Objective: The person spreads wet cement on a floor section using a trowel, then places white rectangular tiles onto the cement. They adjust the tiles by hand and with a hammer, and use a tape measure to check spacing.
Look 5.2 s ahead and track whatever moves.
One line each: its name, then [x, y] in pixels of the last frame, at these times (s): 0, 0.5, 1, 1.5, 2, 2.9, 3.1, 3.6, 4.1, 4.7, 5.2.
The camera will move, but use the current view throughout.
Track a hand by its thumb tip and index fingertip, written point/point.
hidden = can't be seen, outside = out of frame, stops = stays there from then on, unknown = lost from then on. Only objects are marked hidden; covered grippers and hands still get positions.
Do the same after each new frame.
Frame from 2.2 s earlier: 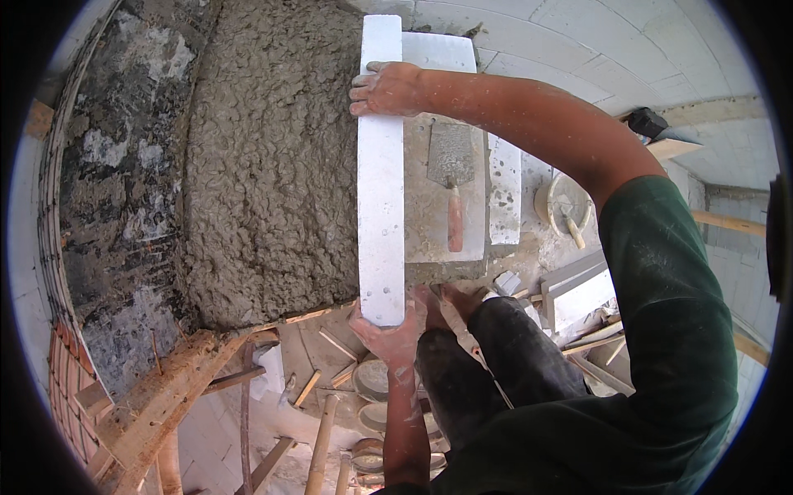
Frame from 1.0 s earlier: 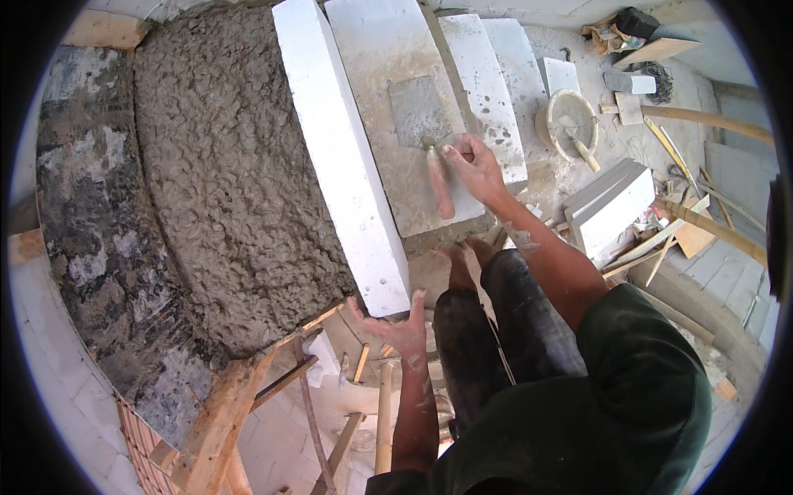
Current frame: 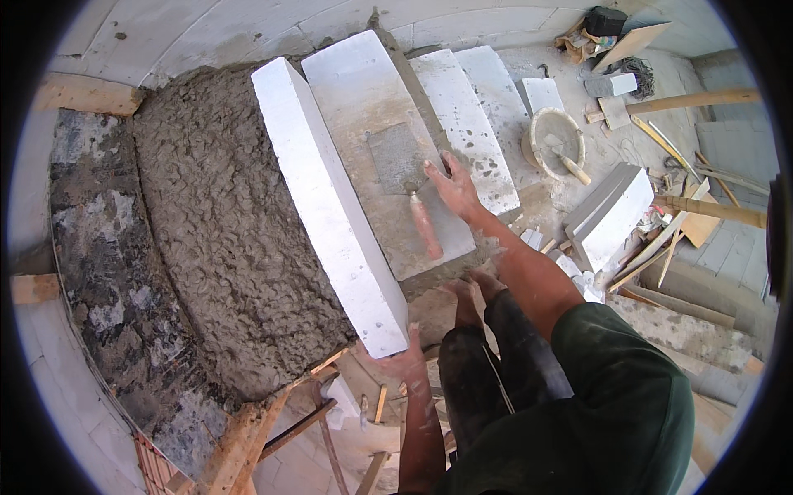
left hand: [415, 327]/[361, 335] [414, 326]/[368, 343] [416, 330]/[369, 341] [413, 321]/[375, 326] [411, 319]/[372, 325] [363, 227]/[297, 198] [353, 214]/[296, 181] [352, 217]/[296, 180] [354, 214]/[295, 183] [509, 302]/[491, 268] [514, 320]/[502, 303]
right hand: [425, 166]/[446, 156] [411, 180]/[445, 155] [413, 186]/[446, 154] [414, 181]/[446, 151] [417, 178]/[447, 152] [408, 145]/[427, 124] [396, 137]/[425, 116] [399, 142]/[423, 116] [469, 197]/[474, 191] [527, 301]/[526, 304] [531, 312]/[528, 317]

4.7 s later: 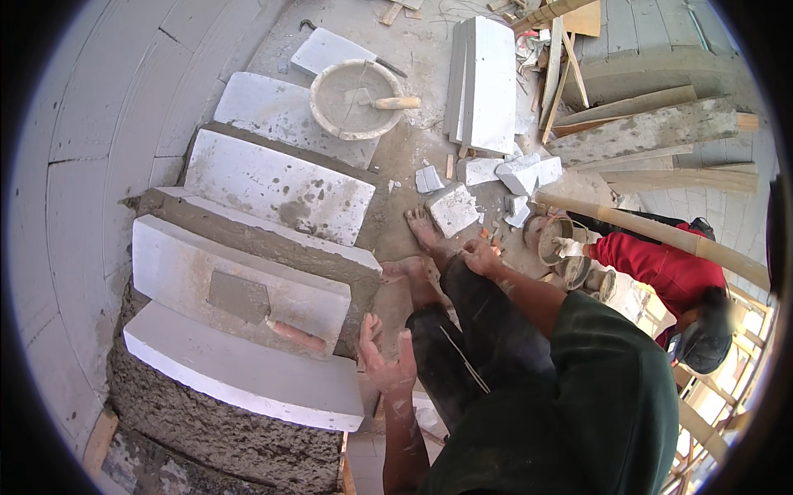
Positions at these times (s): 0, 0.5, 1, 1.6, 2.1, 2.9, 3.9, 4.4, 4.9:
short white concrete block: [330, 52] [330, 52] [330, 52] [330, 52] [330, 52] [334, 66] [533, 178] [470, 248] [524, 293]
left hand: [404, 335]/[366, 320] [453, 291]/[433, 282] [444, 296]/[429, 288] [447, 287]/[433, 281] [436, 256]/[420, 252] [311, 57]/[287, 56] [506, 168]/[478, 151] [474, 249]/[441, 227] [531, 297]/[507, 276]
right hand: [459, 252]/[463, 251] [476, 248]/[479, 251] [463, 181]/[477, 194] [450, 189]/[460, 187] [427, 147]/[428, 150] [355, 70]/[360, 85] [555, 190]/[540, 194] [480, 339]/[474, 344] [479, 394]/[465, 395]

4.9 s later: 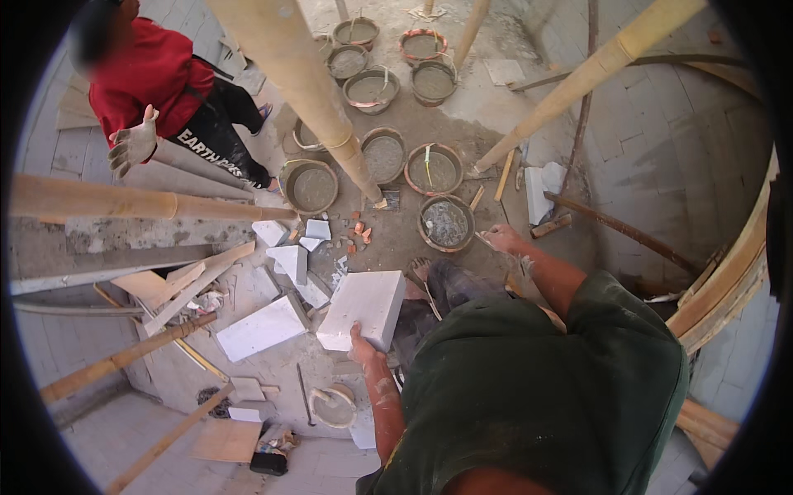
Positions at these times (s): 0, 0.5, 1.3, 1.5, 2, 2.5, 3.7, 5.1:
short white concrete block: [362, 309] [385, 282] [377, 247] [363, 244] [353, 256] [344, 265] [371, 275] [360, 306]
mortar bucket with white knob on wire handle: [446, 223] [446, 223] [446, 223] [446, 223] [446, 223] [438, 223] [403, 226] [403, 226]
left hand: [358, 322]/[359, 327] [368, 289]/[369, 285] [372, 251]/[359, 265] [362, 248]/[348, 264] [353, 258]/[341, 277] [349, 271]/[339, 292] [372, 281]/[366, 299] [372, 322]/[374, 320]
right hand: [482, 235]/[490, 240] [504, 259]/[508, 267] [474, 195]/[477, 190] [439, 210]/[433, 197] [425, 210]/[420, 207] [423, 227]/[426, 222] [517, 182]/[519, 185] [499, 191]/[509, 192]

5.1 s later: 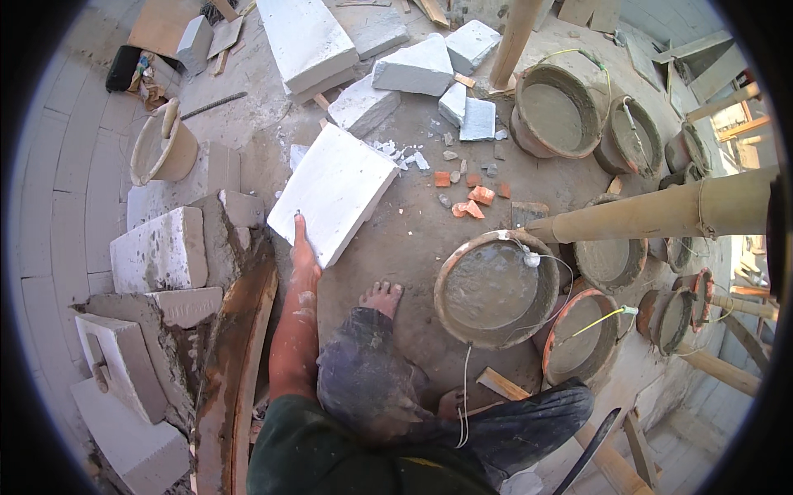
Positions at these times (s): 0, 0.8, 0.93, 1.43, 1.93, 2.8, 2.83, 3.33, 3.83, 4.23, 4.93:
machete: [587, 453] [273, 96] [264, 31] [253, 127] [226, 186] [212, 250] [218, 241] [227, 233] [212, 175] [167, 169] [226, 193]
left hand: [298, 216]/[307, 220] [298, 201]/[307, 204] [300, 200]/[308, 207] [282, 208]/[295, 215] [276, 219]/[293, 221] [282, 220]/[294, 226] [281, 219]/[293, 225] [284, 219]/[294, 227] [285, 220]/[293, 224] stops
right hand: [541, 457]/[531, 464] [336, 128]/[344, 125] [303, 98]/[312, 96] [359, 192]/[369, 180] [378, 249]/[379, 231] [348, 224]/[353, 215] [345, 228]/[354, 219] [353, 227]/[367, 216] [361, 218]/[368, 209] [376, 203]/[362, 185] [366, 225]/[379, 229]

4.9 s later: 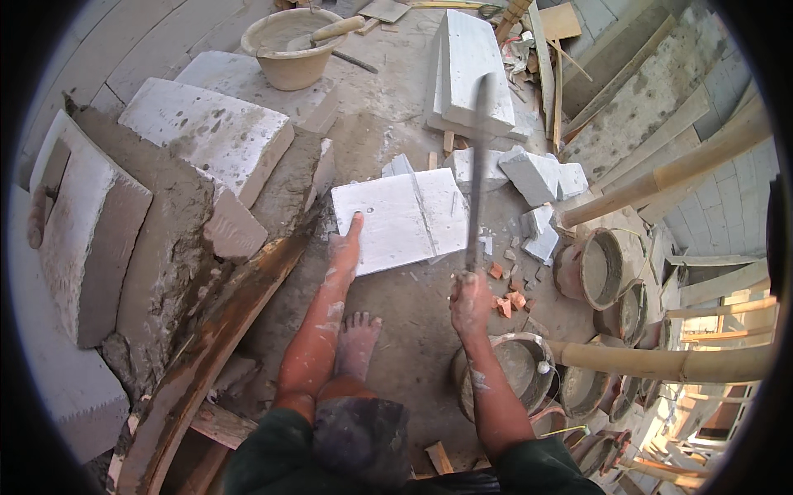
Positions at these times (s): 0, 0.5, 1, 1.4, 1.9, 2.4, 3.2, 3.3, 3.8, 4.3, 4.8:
short white concrete block: [401, 222] [403, 222] [380, 227] [358, 258] [357, 255] [348, 236] stops
small narrow white block piece: hidden hidden [450, 214] [450, 214] [445, 219] [454, 375] hidden hidden hidden hidden hidden
machete: [477, 179] [520, 171] [661, 204] [494, 259] [445, 243] stops
left hand: [357, 216]/[350, 224] [360, 217]/[354, 224] [354, 221]/[350, 225] [344, 256]/[313, 255] [378, 264]/[362, 242] [377, 334]/[356, 308] unknown
right hand: [465, 278]/[460, 285] [478, 278]/[470, 277] [567, 285]/[530, 261] [452, 299]/[479, 300] [429, 271]/[473, 233] [482, 341]/[446, 367] unknown

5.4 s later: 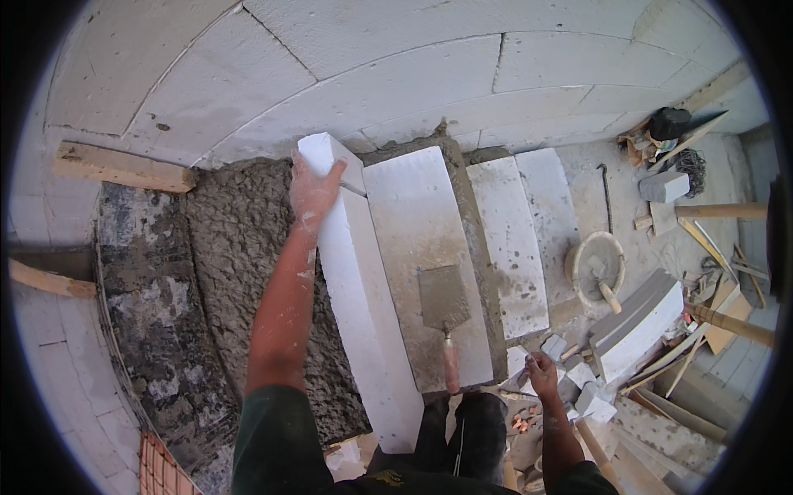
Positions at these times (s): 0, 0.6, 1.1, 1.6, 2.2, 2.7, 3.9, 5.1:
small narrow white block piece: [331, 161] [331, 163] [333, 164] [331, 162] [337, 151] [344, 151] [334, 159] [333, 158]
trowel with reddish handle: [445, 321] [445, 321] [445, 321] [445, 321] [380, 113] [297, 75] [411, 134] [325, 111]
left hand: [339, 163]/[291, 145] [322, 160]/[285, 138] [330, 162]/[285, 138] [325, 155]/[289, 155] [341, 162]/[339, 175] [348, 164]/[342, 175] [337, 166]/[333, 193] [338, 164]/[335, 182]
right hand: [529, 358]/[530, 358] [598, 310]/[607, 306] [591, 289]/[602, 280] [447, 352]/[460, 342] [360, 163]/[370, 148] [282, 133]/[289, 117] [392, 144]/[395, 142] [308, 148]/[319, 132]

